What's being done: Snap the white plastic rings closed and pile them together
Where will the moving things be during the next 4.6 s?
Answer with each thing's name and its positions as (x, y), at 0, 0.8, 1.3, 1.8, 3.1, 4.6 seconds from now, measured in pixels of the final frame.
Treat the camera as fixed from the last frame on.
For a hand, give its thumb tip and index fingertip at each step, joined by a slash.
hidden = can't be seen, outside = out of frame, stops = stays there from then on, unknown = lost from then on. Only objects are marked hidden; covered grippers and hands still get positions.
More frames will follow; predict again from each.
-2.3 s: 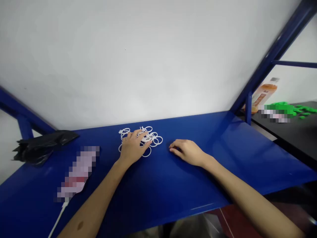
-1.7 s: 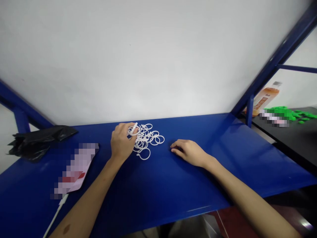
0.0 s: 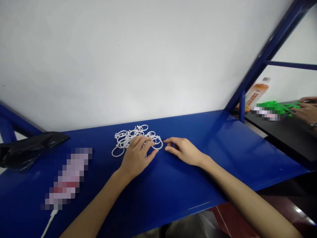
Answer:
white plastic ring: (149, 156) (166, 157) (165, 158) (166, 160) hidden (192, 135)
white plastic ring: (158, 143) (158, 143) (158, 143) (158, 143) (156, 145) (162, 152)
left hand: (155, 148)/(155, 145) (161, 152)/(161, 153) (159, 151)/(159, 155) (158, 151)/(160, 148) (156, 149)/(156, 141) (160, 150)/(160, 148)
right hand: (166, 148)/(164, 143) (164, 151)/(165, 150) (163, 154)/(161, 154) (163, 155)/(166, 159) (179, 135)/(177, 130) (166, 148)/(163, 148)

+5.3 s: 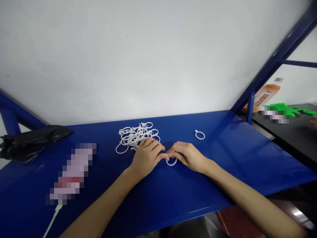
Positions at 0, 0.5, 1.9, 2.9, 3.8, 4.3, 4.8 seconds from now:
white plastic ring: (171, 160) (199, 131) (195, 133) stops
white plastic ring: hidden (158, 140) (176, 147) (171, 158) (195, 130) stops
left hand: (167, 152)/(165, 151) (159, 144)/(163, 144) (163, 149)/(164, 151) (161, 148)/(166, 146) (169, 155)/(169, 153) (170, 153)/(169, 152) (168, 150)/(163, 152)
right hand: (171, 154)/(167, 157) (204, 127)/(201, 127) (175, 143)/(170, 141) (170, 154)/(168, 157) (198, 127)/(195, 127) (181, 139)/(176, 130) (170, 154)/(166, 147)

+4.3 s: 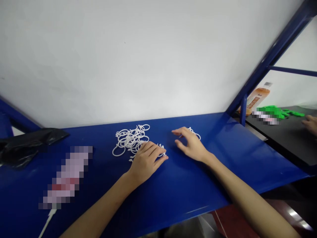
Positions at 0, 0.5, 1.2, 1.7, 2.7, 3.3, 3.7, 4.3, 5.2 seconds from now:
white plastic ring: (161, 153) (164, 152) (169, 162) (178, 143) (188, 131) stops
white plastic ring: hidden hidden (159, 149) (159, 150) (159, 151) (160, 150) (169, 153) (168, 147) (169, 162)
left hand: (166, 155)/(165, 154) (164, 152)/(159, 154) (165, 154)/(161, 155) (162, 153)/(159, 145) (162, 154)/(161, 147) (164, 153)/(161, 141) (162, 150)/(164, 146) (160, 147)/(159, 153) (158, 152)/(164, 150)
right hand: (177, 141)/(172, 132) (167, 155)/(162, 149) (168, 156)/(163, 161) (177, 139)/(175, 138) (198, 127)/(196, 129) (167, 147)/(167, 145) (168, 148)/(166, 150) (170, 147)/(164, 142) (168, 158)/(163, 159)

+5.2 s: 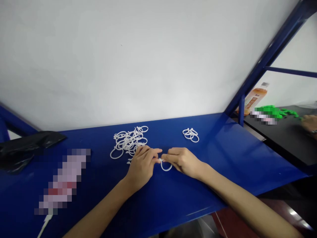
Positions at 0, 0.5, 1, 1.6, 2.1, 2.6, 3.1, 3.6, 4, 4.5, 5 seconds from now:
white plastic ring: (166, 165) (191, 127) (189, 129) (188, 129) (188, 129) (188, 129) (188, 129) (188, 129) (188, 129) hidden hidden
white plastic ring: hidden hidden hidden (163, 152) (162, 152) (166, 151) (167, 154) (166, 153) (164, 157) (175, 139) (185, 133)
left hand: (156, 154)/(162, 152) (152, 150)/(150, 144) (152, 151)/(156, 149) (164, 159)/(162, 164) (161, 153)/(161, 142) (156, 148)/(158, 148) (148, 149)/(156, 140) (158, 151)/(161, 149) (154, 151)/(160, 149) (156, 152)/(159, 149) (158, 154)/(159, 155)
right hand: (166, 160)/(161, 161) (190, 124)/(190, 126) (190, 126)/(189, 126) (165, 146)/(166, 149) (161, 150)/(161, 153) (165, 145)/(165, 146) (165, 149)/(163, 150) (164, 149)/(163, 148) (163, 152)/(164, 155) (177, 135)/(174, 135) (190, 127)/(189, 128)

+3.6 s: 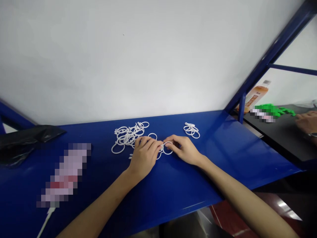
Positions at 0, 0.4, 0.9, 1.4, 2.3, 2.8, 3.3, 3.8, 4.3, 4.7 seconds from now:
white plastic ring: (168, 148) (166, 152) (176, 134) (186, 129) (183, 128) stops
white plastic ring: (158, 154) (158, 154) (158, 154) (158, 157) (167, 150) (167, 157) (167, 146) (178, 125) (184, 123) (185, 123)
left hand: (160, 146)/(163, 144) (157, 146)/(162, 144) (158, 147)/(161, 144) (160, 149)/(160, 150) (161, 145)/(162, 142) (159, 148)/(160, 153) (162, 148)/(162, 141) (159, 146)/(161, 142) (160, 148)/(163, 144) (163, 151)/(162, 147)
right hand: (167, 144)/(165, 143) (166, 147)/(167, 150) (179, 130)/(176, 131) (191, 124)/(191, 125) (168, 146)/(163, 147) (168, 154)/(161, 153) (167, 143)/(164, 144) (176, 125)/(175, 122) (184, 120)/(184, 120) (185, 120)/(186, 121)

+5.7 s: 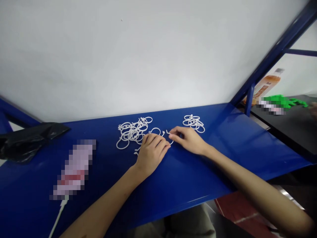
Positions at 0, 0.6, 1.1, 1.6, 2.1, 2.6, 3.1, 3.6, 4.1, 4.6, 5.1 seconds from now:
white plastic ring: (168, 138) (173, 153) (180, 137) (194, 126) (192, 128) stops
white plastic ring: (156, 132) (156, 132) (156, 132) (157, 135) (158, 136) (172, 138) (173, 145) (174, 151) (202, 126) stops
white plastic ring: hidden hidden hidden hidden hidden hidden hidden hidden hidden (155, 136) (169, 140)
left hand: (169, 145)/(168, 147) (167, 143)/(167, 148) (164, 141)/(162, 131) (160, 141)/(161, 140) (160, 141)/(160, 140) (171, 145)/(170, 145) (168, 142)/(169, 136) (168, 144)/(170, 140) (157, 138)/(155, 135) (156, 139)/(156, 141) (173, 148)/(171, 149)
right hand: (170, 135)/(169, 135) (172, 150)/(165, 150) (181, 134)/(173, 132) (194, 123)/(192, 122) (194, 123)/(193, 122) (174, 140)/(172, 136) (173, 141)/(172, 141) (174, 146)/(171, 149) (205, 122)/(203, 121) (203, 121)/(201, 120) (173, 141)/(171, 141)

